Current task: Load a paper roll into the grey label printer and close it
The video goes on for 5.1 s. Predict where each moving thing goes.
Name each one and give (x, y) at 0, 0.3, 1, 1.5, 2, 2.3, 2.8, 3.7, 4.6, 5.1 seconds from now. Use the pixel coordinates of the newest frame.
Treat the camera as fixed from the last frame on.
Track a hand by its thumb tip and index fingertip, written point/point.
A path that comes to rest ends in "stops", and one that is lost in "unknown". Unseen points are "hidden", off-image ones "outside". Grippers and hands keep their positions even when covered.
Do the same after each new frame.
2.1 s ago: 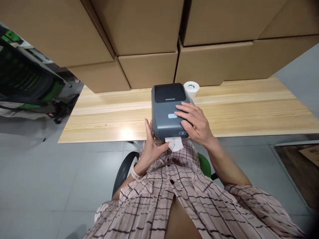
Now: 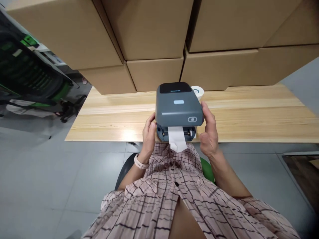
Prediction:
grey label printer lid: (178, 103) (180, 77) (176, 58) stops
small white paper roll: hidden (174, 117) (173, 115) (237, 115) (209, 110) (210, 106) stops
large white label roll: (197, 93) (197, 93) (197, 93) (197, 93) (197, 93) (197, 93) (195, 96) (171, 107) (173, 110) (173, 110)
left hand: (155, 121)/(156, 113) (162, 119)/(157, 109) (164, 113)/(159, 101) (159, 114)/(161, 101) (159, 114)/(161, 101) (159, 115)/(159, 99) (159, 115)/(158, 96) (160, 114)/(158, 97) (161, 113)/(160, 99) (167, 117)/(158, 105)
right hand: (200, 135)/(201, 106) (205, 82)/(203, 44) (170, 115)/(170, 116) (232, 119)/(222, 103) (207, 113)/(211, 103) (208, 111)/(210, 101) (194, 105)/(190, 93) (174, 117)/(172, 106) (169, 142)/(168, 128) (169, 143)/(168, 129)

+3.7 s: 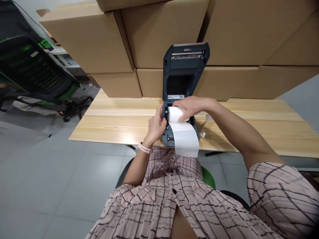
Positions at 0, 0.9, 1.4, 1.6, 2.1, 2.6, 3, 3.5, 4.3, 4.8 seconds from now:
grey label printer lid: (184, 70) (184, 70) (184, 70) (184, 70) (183, 68) (183, 114) (181, 119) stops
left hand: (165, 119)/(164, 103) (166, 118)/(166, 104) (173, 122)/(164, 110) (177, 132)/(163, 116) (177, 133)/(162, 115) (178, 146)/(158, 124) (173, 131)/(159, 117) (173, 145)/(160, 130) (165, 145)/(162, 156) (169, 142)/(161, 125)
right hand: (179, 123)/(177, 113) (173, 147)/(172, 133) (173, 148)/(173, 134) (187, 139)/(180, 132) (224, 22)/(199, 35) (205, 130)/(187, 117) (196, 143)/(182, 130) (200, 140)/(184, 131) (186, 129)/(180, 129) (201, 137)/(199, 122)

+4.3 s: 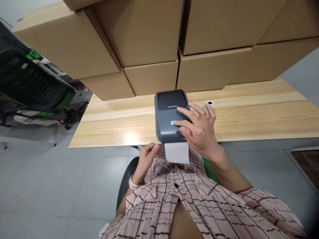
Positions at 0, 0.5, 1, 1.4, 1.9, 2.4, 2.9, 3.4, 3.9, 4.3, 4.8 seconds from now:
grey label printer lid: (172, 116) (172, 116) (173, 115) (176, 91) (170, 63) stops
small white paper roll: (209, 105) (209, 105) (209, 105) (209, 105) (209, 105) (209, 105) (209, 105) (209, 105) (209, 105) (208, 106) (300, 117)
large white label roll: (171, 111) (171, 111) (171, 111) (171, 111) (171, 111) (171, 110) (194, 100) (202, 79) (193, 93) stops
left hand: (160, 143)/(159, 153) (164, 139)/(154, 123) (157, 139)/(154, 121) (144, 110)/(143, 96) (162, 117)/(158, 105) (158, 116)/(157, 109) (159, 116)/(159, 108) stops
right hand: (178, 125)/(174, 125) (195, 131)/(192, 115) (198, 133)/(193, 115) (195, 106)/(194, 75) (181, 33)/(187, 26) (166, 118)/(163, 105) (191, 112)/(172, 84) (196, 88)/(198, 73) (190, 98)/(190, 86) (209, 109)/(205, 97) (235, 113)/(218, 113)

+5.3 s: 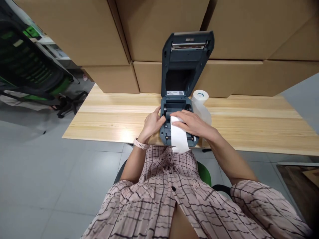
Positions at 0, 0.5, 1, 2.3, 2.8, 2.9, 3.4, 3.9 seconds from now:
grey label printer lid: (185, 62) (185, 62) (185, 62) (187, 74) (179, 118) (179, 117) (185, 64) (185, 64)
left hand: (164, 118)/(163, 107) (164, 117)/(162, 107) (168, 116)/(163, 107) (176, 144)/(155, 118) (176, 129)/(160, 110) (176, 129)/(161, 110) (178, 148)/(180, 159) (175, 148)/(171, 160)
right hand: (173, 122)/(170, 117) (177, 133)/(167, 128) (172, 145)/(168, 133) (232, 65)/(206, 59) (195, 134)/(187, 123) (196, 134)/(188, 123) (196, 133)/(187, 124) (184, 133)/(179, 125)

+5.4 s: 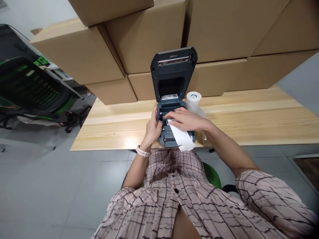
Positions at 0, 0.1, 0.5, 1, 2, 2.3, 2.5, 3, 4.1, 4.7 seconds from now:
small white paper roll: (173, 123) (174, 123) (229, 114) (208, 115) stops
large white label roll: (193, 100) (193, 100) (193, 100) (193, 100) (188, 102) (172, 114) stops
left hand: (162, 122)/(158, 106) (162, 122)/(158, 106) (163, 121)/(160, 108) (162, 121)/(159, 107) (160, 123)/(157, 104) (160, 122)/(158, 106) (160, 123)/(159, 107) (160, 123)/(160, 107) (160, 122)/(160, 110) (166, 124)/(156, 112)
right hand: (170, 121)/(165, 121) (170, 122)/(163, 120) (229, 120)/(224, 101) (207, 120)/(206, 106) (189, 113)/(179, 100) (172, 124)/(167, 113) (168, 126)/(168, 117) (168, 125)/(164, 115) (168, 154)/(162, 138) (170, 155)/(163, 138)

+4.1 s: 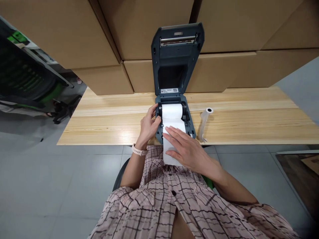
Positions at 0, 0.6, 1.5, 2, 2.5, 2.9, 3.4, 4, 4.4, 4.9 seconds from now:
grey label printer lid: (175, 57) (175, 57) (175, 57) (180, 101) (174, 116) (175, 116) (175, 116) (175, 116) (175, 117) (181, 93)
left hand: (158, 117)/(159, 104) (165, 120)/(155, 106) (187, 156)/(191, 135) (182, 174)/(187, 167) (167, 125)/(157, 113) (167, 129)/(158, 115) (179, 159)/(179, 161) (154, 137)/(154, 128) (164, 141)/(154, 121) (147, 111)/(148, 95)
right hand: (166, 152)/(161, 135) (168, 153)/(162, 136) (221, 44)/(212, 37) (216, 107)/(192, 90) (193, 133)/(184, 126) (193, 134)/(183, 129) (192, 132)/(182, 128) (174, 135)/(173, 128) (198, 136)/(196, 117) (210, 108)/(202, 77)

